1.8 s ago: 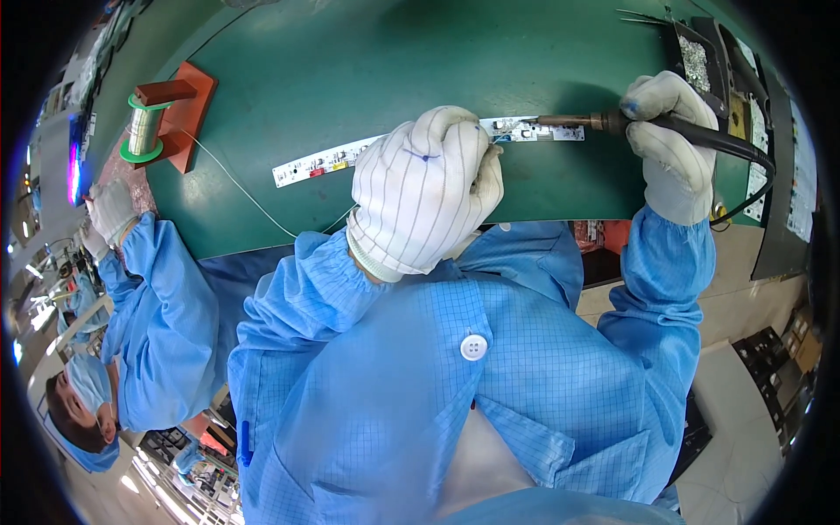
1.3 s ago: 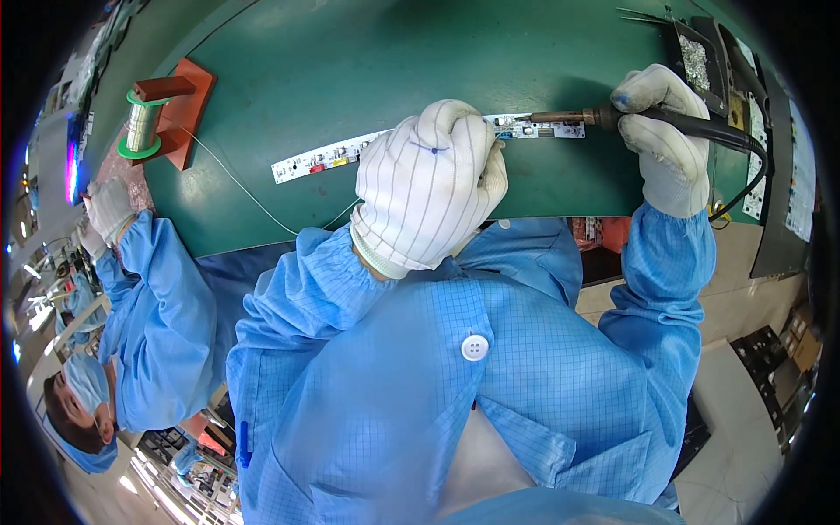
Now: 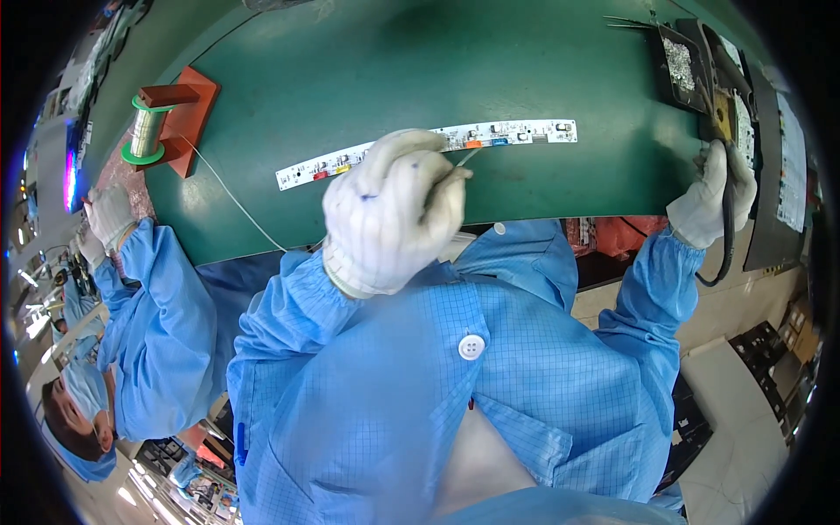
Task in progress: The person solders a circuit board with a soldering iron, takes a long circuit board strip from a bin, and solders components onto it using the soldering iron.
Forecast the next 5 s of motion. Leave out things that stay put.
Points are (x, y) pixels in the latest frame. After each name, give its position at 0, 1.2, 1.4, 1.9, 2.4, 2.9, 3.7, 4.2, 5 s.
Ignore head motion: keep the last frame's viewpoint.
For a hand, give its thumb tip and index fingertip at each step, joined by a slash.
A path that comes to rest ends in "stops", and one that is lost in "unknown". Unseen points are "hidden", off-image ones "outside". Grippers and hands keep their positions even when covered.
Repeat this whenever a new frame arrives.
soldering iron with black handle: (723, 138) (659, 99) (660, 98) (655, 91) (666, 93) (670, 88) (672, 86) (678, 101) (679, 107)
thin solder wire: (256, 223) (201, 226) (200, 224) (198, 229) (194, 231) (194, 228) (196, 229) (197, 223) (200, 222)
long narrow white circuit board strip: (429, 139) (418, 92) (422, 91) (422, 89) (430, 90) (433, 86) (440, 88) stops
left hand: (443, 169)/(440, 165) (245, 141)/(251, 134) (252, 130)/(256, 127) (250, 132)/(253, 130) (262, 146)/(244, 145) (268, 150)/(252, 131) (271, 151)/(246, 149) stops
right hand: (712, 146)/(723, 140) (623, 100)/(645, 70) (633, 101)/(651, 73) (630, 96)/(651, 68) (648, 99)/(664, 73) (651, 97)/(669, 70) (649, 102)/(676, 74) (650, 105)/(681, 79) (647, 107)/(676, 81)

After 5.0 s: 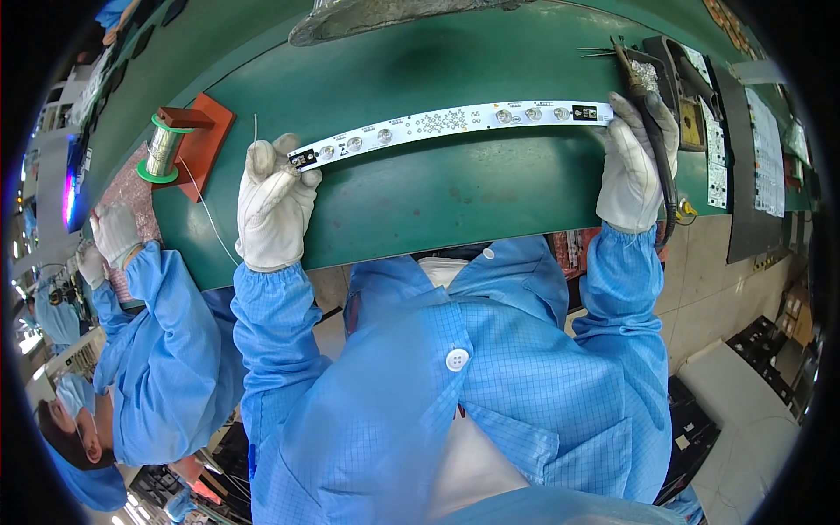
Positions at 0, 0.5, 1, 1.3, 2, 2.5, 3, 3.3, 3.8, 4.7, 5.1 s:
soldering iron with black handle: (648, 121) (652, 119) (576, 129) (558, 123) (573, 133) (564, 130) (555, 119) (555, 117) (557, 114) (532, 145) (530, 141)
thin solder wire: (220, 239) (218, 244) (219, 246) (217, 242) (221, 248) (219, 246) (220, 247) (223, 250) (200, 208) (252, 275) (251, 276)
long narrow white circuit board strip: (446, 121) (449, 127) (460, 156) (454, 155) (466, 159) (459, 159) (458, 159) (451, 162) (452, 180) (446, 181) (444, 181)
left hand: (288, 173)/(263, 167) (292, 170)/(277, 159) (316, 171)/(317, 153) (314, 168)/(318, 153) (324, 171)/(328, 152) (320, 171)/(322, 159) (321, 172)/(319, 159) (328, 164)/(323, 158) (249, 178)/(264, 167) (416, 209)/(405, 204) (416, 210)/(406, 205)
right hand: (621, 125)/(645, 98) (628, 131)/(649, 105) (573, 132)/(564, 112) (537, 134)/(531, 115) (555, 135)/(549, 121) (542, 126)/(540, 116) (536, 105)/(531, 108) (533, 104)/(527, 106) (543, 97)/(533, 97) (512, 154)/(506, 137) (513, 150)/(508, 134)

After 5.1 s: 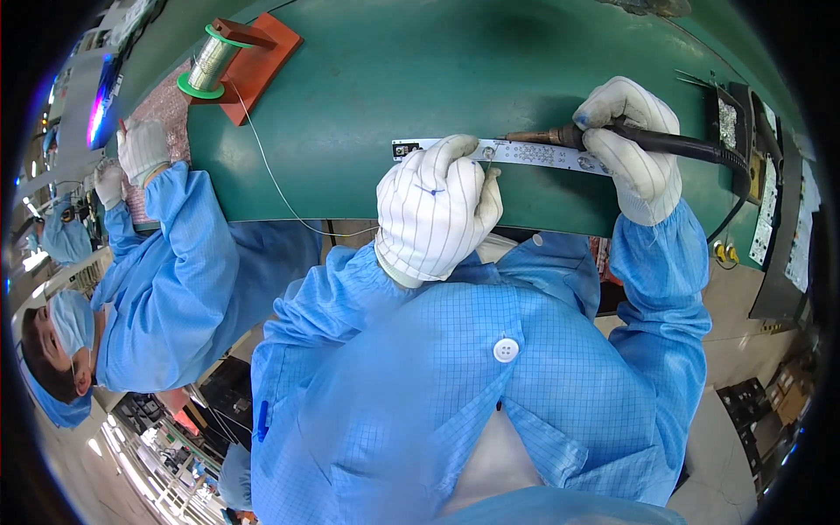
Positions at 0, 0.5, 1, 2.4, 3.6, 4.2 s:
soldering iron with black handle: (614, 136) (617, 138) (619, 138) (700, 175) (795, 266) (784, 239)
thin solder wire: (289, 207) (293, 209) (296, 210) (258, 200) (265, 188) (311, 161)
long narrow white circuit board strip: (517, 152) (519, 154) (519, 154) (563, 160) (804, 244) hidden
left hand: (480, 174)/(473, 167) (482, 172)/(476, 176) (484, 173)/(477, 173) (428, 162)/(419, 150) (447, 130)/(417, 124) (513, 107)/(496, 97)
right hand: (596, 141)/(594, 123) (596, 142)/(594, 124) (604, 140)/(600, 123) (676, 186)/(687, 169) (803, 265)/(807, 261) (791, 241)/(795, 232)

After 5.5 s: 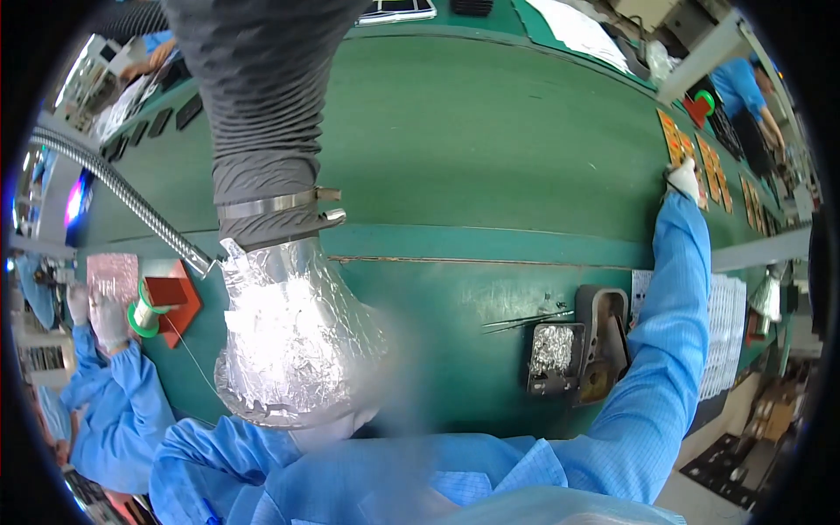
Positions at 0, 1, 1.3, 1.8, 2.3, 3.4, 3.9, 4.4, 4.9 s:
soldering iron with black handle: (672, 177) (576, 419) (438, 465) (472, 413) (468, 420) (435, 445) (460, 435) (452, 432) (455, 425)
thin solder wire: (199, 367) (215, 399) (203, 424) (192, 425) (215, 428) (217, 429) (217, 430) (206, 432) (191, 423)
wide white circuit board panel with orange back: (673, 139) (472, 383) (358, 399) (325, 397) stops
left hand: (374, 405)/(348, 394) (366, 389)/(356, 379) (337, 423)/(312, 411) (308, 420)/(292, 410) (338, 425)/(332, 419) (344, 422)/(335, 417) (343, 424)/(335, 420) (303, 411)/(295, 413) (247, 381)/(248, 377)
right hand: (678, 159)/(679, 161) (562, 416)/(578, 398) (421, 460)/(423, 452) (459, 410)/(475, 389) (455, 416)/(471, 408) (430, 432)/(431, 438) (457, 428)/(463, 429) (449, 427)/(456, 424) (449, 420)/(459, 419)

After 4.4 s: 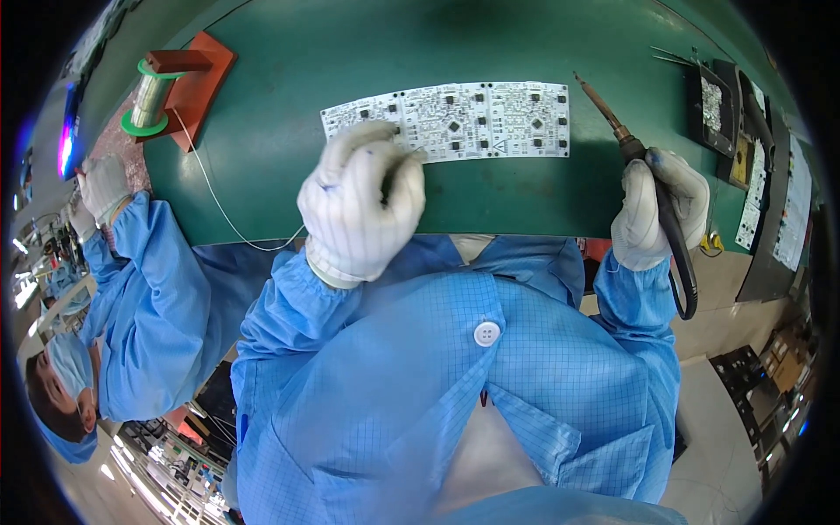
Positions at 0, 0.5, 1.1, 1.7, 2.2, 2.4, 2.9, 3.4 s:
soldering iron with black handle: (646, 171) (647, 160) (661, 138) (683, 131) (681, 129) (676, 128) (664, 130) hidden
thin solder wire: (236, 231) (213, 234) (225, 216) (218, 209) (220, 209) (217, 209) (220, 208) (224, 215)
wide white circuit board panel with orange back: (448, 122) (449, 124) (481, 114) (504, 102) (501, 107) (494, 106) (487, 121) (486, 141)
left hand: (407, 157)/(398, 154) (310, 129)/(310, 125) (337, 128)/(320, 131) (342, 122)/(328, 127) (356, 126)/(330, 121) (343, 125)/(328, 115) (329, 151)/(321, 133) (361, 181)/(322, 167)
right hand: (638, 164)/(655, 155) (638, 155)/(655, 149) (627, 132)/(640, 112) (653, 129)/(673, 107) (661, 131)/(671, 100) (654, 132)/(667, 100) (641, 126)/(649, 97) unknown

